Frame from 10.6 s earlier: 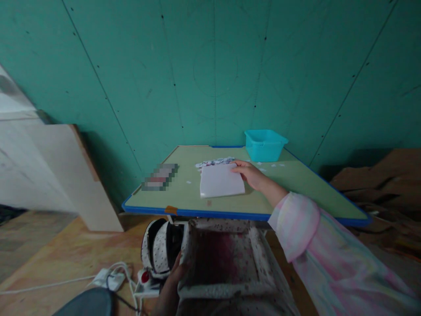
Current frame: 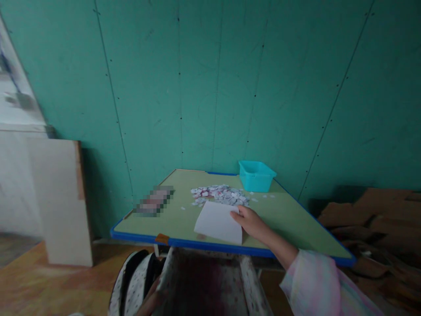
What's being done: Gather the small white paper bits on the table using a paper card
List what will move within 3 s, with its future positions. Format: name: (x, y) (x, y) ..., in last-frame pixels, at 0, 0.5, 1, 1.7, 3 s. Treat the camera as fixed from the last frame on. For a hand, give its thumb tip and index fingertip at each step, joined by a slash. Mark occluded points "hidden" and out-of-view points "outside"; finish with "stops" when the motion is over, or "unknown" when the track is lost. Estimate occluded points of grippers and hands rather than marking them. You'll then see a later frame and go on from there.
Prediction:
white paper card: (220, 222) (215, 222) (215, 223) (210, 246) (231, 195)
speckled fabric basket: hidden hidden hidden (208, 293) (210, 301)
right hand: (231, 213)/(238, 218) (226, 212)/(230, 216) (224, 213)/(229, 216) (235, 251)/(228, 251) (240, 191)/(238, 190)

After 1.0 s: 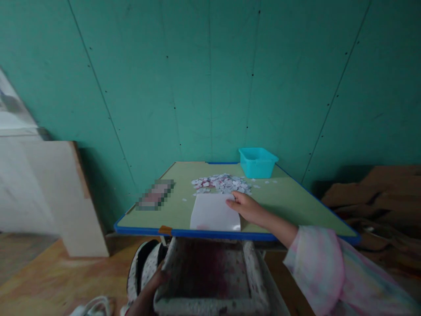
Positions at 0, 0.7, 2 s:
white paper card: (216, 212) (212, 235) (232, 184)
right hand: (225, 202)/(230, 205) (237, 238)/(230, 239) (240, 179)/(239, 178)

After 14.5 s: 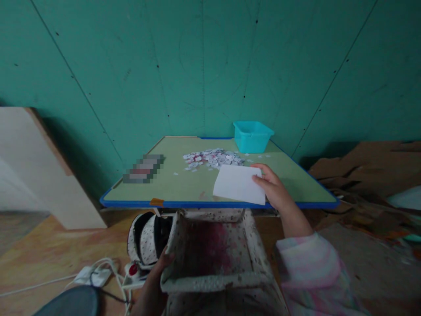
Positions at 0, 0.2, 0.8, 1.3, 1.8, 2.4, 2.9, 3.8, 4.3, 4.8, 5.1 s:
white paper card: (239, 184) (240, 185) (241, 187) (238, 182) (231, 182) (233, 183) (235, 185) (234, 185) (229, 185) stops
right hand: (252, 177)/(251, 168) (252, 177)/(250, 168) (252, 179)/(251, 169) (251, 174)/(250, 165) (244, 175)/(243, 165) (244, 176)/(243, 166) (246, 177)/(245, 167) (246, 177)/(244, 167) stops

